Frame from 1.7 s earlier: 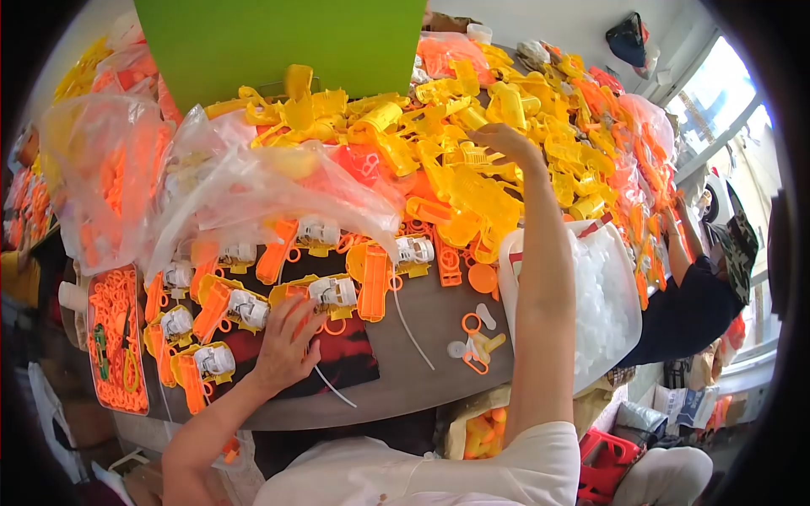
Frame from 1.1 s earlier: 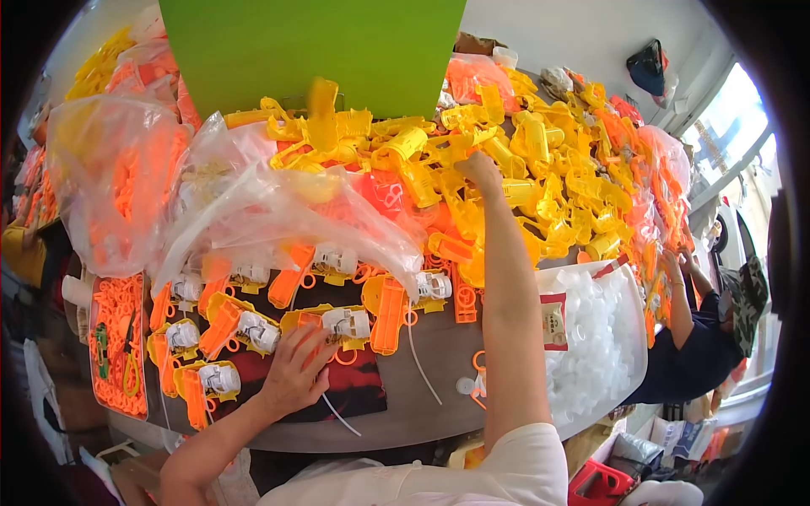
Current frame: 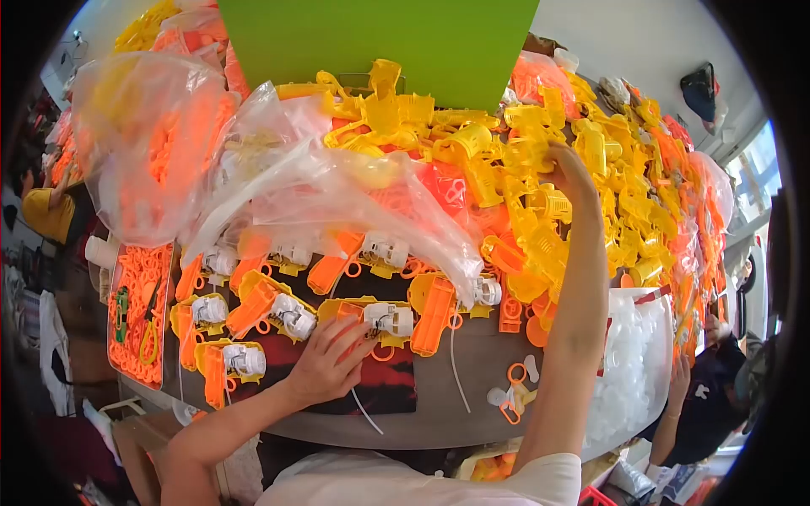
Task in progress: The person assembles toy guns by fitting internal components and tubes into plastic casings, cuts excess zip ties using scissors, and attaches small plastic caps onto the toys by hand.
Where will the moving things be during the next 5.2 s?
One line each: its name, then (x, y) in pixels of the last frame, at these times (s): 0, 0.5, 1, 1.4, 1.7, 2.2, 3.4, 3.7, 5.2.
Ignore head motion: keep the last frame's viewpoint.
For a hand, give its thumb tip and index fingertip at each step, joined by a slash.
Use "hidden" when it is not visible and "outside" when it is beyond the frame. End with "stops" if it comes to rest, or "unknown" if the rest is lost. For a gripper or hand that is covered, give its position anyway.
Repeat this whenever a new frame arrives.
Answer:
white plastic tub of translucent caps: (629, 361) (629, 361) (629, 361) (629, 361) (629, 361) (629, 361) (600, 365) (581, 355) (575, 366)
right hand: (545, 147)/(538, 145) (575, 170)/(598, 174) (527, 129)/(540, 133) (597, 186)/(602, 185) (562, 174)/(566, 174) (542, 223)/(555, 208) (591, 425)/(596, 420) (575, 418)/(589, 406) (556, 220)/(558, 215)

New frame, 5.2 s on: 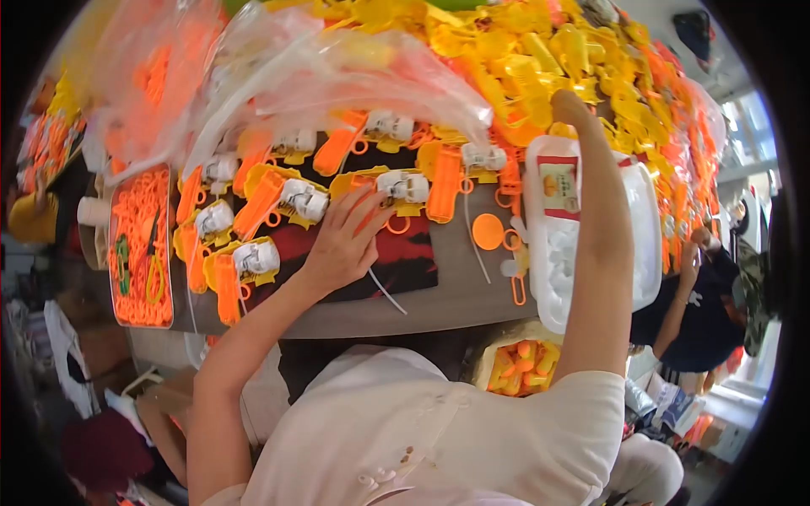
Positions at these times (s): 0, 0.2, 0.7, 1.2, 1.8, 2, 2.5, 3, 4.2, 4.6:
yellow toy gun casing half: hidden hidden (613, 57) (329, 271) (346, 224) (346, 224) (346, 224) (346, 224) (346, 224) (348, 238)
white motor mechanism with tubes: hidden hidden hidden hidden hidden hidden hidden (177, 394) (341, 445) (362, 343)
orange toy gun handle insert: hidden hidden hidden hidden hidden hidden hidden hidden (325, 360) (438, 274)
partly assembled yellow and orange toy gun: (386, 188) (386, 188) (405, 181) (358, 224) (385, 204) (387, 211) (399, 194) (385, 210) (404, 192) (404, 192)
left hand: (367, 240)/(388, 212) (365, 241)/(388, 211) (403, 229)/(417, 203) (287, 327)/(267, 307) (285, 348)/(282, 348) (226, 363)/(221, 362) (215, 356)/(208, 348) (189, 392)/(176, 381) (281, 360)/(287, 352) (311, 249)/(305, 228)
right hand: (550, 109)/(551, 105) (557, 97)/(560, 95) (651, 78)/(632, 67) (326, 343)/(327, 335) (392, 250)/(387, 233) (395, 266)/(391, 251) (400, 260)/(394, 248) (377, 289)/(368, 276) (370, 390)/(368, 387) (359, 282)/(362, 277)

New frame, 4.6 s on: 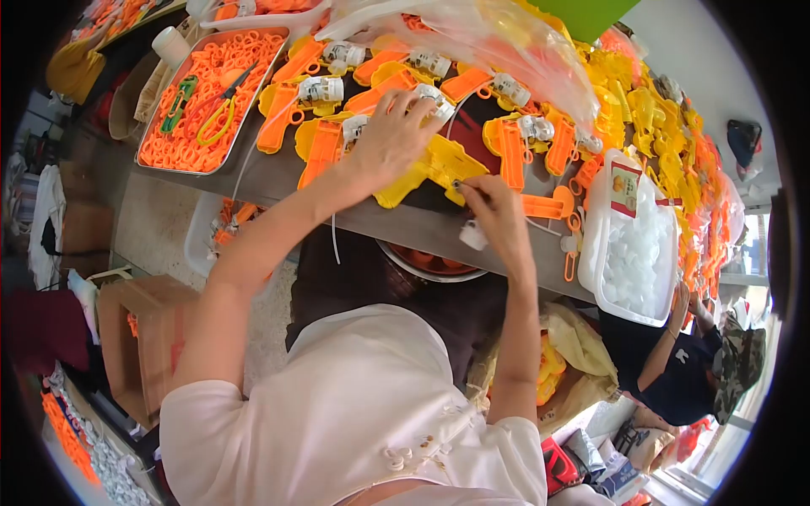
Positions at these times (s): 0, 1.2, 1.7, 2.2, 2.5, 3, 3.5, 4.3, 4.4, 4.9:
yellow toy gun casing half: (438, 167) (467, 175) (448, 162) (461, 170) (416, 163) (469, 182) (471, 176) (476, 184) stops
white motor mechanism with tubes: (473, 235) (460, 224) (454, 210) (464, 216) (464, 216) (464, 216) (452, 214) (449, 200) (449, 198) (474, 220)
orange toy gun handle insert: (544, 206) (544, 206) (544, 206) (528, 210) (543, 209) (537, 220) (527, 223) (527, 217) (527, 215) (522, 173)
left hand: (421, 151)/(432, 125) (444, 169)/(456, 154) (441, 175)/(445, 164) (448, 178)/(442, 174) (489, 188)/(489, 174) (477, 166)/(474, 161) (471, 187)/(464, 180) (447, 154)/(453, 134) (447, 149)/(452, 127) (472, 230)/(482, 215)
right hand: (469, 190)/(470, 188) (468, 193)/(475, 196) (459, 183)/(468, 183) (537, 229)/(547, 202) (542, 225)/(557, 203) (539, 239)/(547, 213) (527, 245)/(534, 219) (545, 223)/(545, 210) (544, 222)/(544, 210) (531, 197)/(533, 178)

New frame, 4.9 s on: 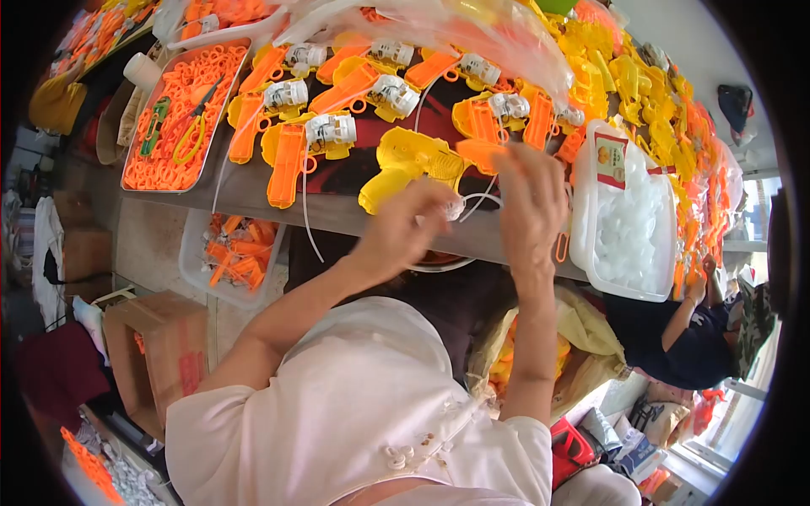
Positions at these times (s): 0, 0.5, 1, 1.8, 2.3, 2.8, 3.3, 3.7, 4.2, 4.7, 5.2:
yellow toy gun casing half: (413, 162) (413, 162) (402, 153) (380, 146) (398, 155) (408, 153) (459, 164) (453, 163) (448, 153) (431, 150) (436, 151)
white motor mechanism with tubes: (445, 207) (433, 204) (443, 181) stops
orange toy gun handle insert: (483, 153) (395, 171) (385, 169) (389, 164) (394, 152) (400, 154) (417, 161) (419, 157) (410, 159) (399, 160) (400, 158)
left hand: (443, 217)/(452, 202) (393, 186)/(400, 158) (391, 190)/(396, 168) (392, 189)/(400, 168) (398, 177)/(403, 156) (400, 182)/(406, 162) (414, 178)/(430, 148) (413, 178)/(429, 147) (409, 181)/(423, 147) (403, 181)/(412, 145) (402, 180)/(413, 146)
right hand: (501, 176)/(498, 156) (455, 215)/(477, 202) (452, 165)/(454, 150) (422, 154)/(412, 146) (430, 161)/(428, 147) (433, 162)/(431, 152) (502, 204)/(509, 198) (550, 161)/(560, 144) (532, 138)/(537, 117) (555, 139)/(557, 141) (559, 160)/(562, 158)

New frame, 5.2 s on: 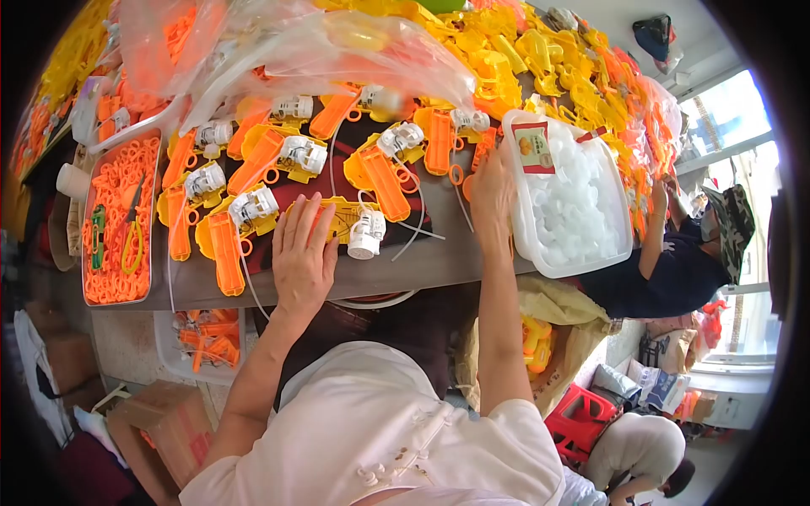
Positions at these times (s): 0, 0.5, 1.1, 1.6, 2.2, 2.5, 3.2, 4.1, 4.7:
orange toy gun handle insert: (319, 224) (322, 221) (323, 219) (320, 235) (325, 229) (325, 228) (323, 221) (323, 241) (322, 247)
small orange ring trigger: hidden hidden (432, 246) (429, 256) (423, 259) (384, 281) (378, 278) hidden hidden
left hand: (330, 239)/(330, 205) (328, 240)/(330, 205) (330, 234)/(327, 202) (314, 231)/(317, 211) (325, 226)/(327, 202) (326, 226)/(327, 202) (327, 224)/(326, 202) (336, 228)/(323, 206) (336, 225)/(323, 210)
right hand: (480, 164)/(484, 161) (476, 151)/(484, 146) (432, 255)/(439, 248) (434, 263)/(440, 262) (428, 269)/(426, 257) (392, 271)/(389, 262) (387, 290)/(387, 282) (352, 260)/(338, 239) (343, 272)/(337, 249)

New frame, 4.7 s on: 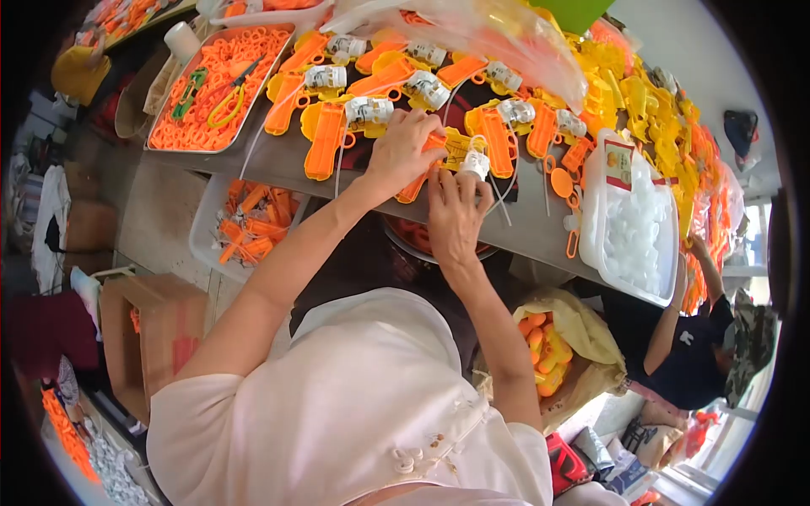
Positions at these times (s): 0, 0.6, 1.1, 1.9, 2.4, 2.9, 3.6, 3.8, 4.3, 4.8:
yellow toy gun casing half: (456, 148) (457, 152) (459, 146) (463, 171) (459, 170) (459, 165) (464, 160) (460, 166) (467, 159) (467, 156)
white motor mechanism with tubes: (475, 164) (486, 158) (472, 174) (474, 156) (450, 142) (451, 135) (457, 138) (458, 141) (459, 134) (469, 137)
orange toy gun handle insert: (421, 168) (433, 155) (432, 151) (412, 170) (399, 183) (398, 184) (398, 185) (398, 185) (404, 167) (406, 162)
left hand: (442, 154)/(436, 136) (443, 162)/(442, 152) (443, 165)/(443, 156) (463, 162)/(488, 126) (448, 156)/(464, 128) (452, 153)/(460, 122) (453, 154)/(466, 122) (453, 157)/(467, 124) (444, 146)/(461, 114) (448, 144)/(474, 124)
right hand: (433, 197)/(437, 173) (483, 166)/(478, 141) (472, 187)/(483, 160) (483, 142)/(494, 150) (475, 159)/(478, 145) (472, 179)/(474, 178) (447, 167)/(449, 163) (455, 179)/(476, 146) (449, 182)/(487, 136) (452, 171)/(487, 127)

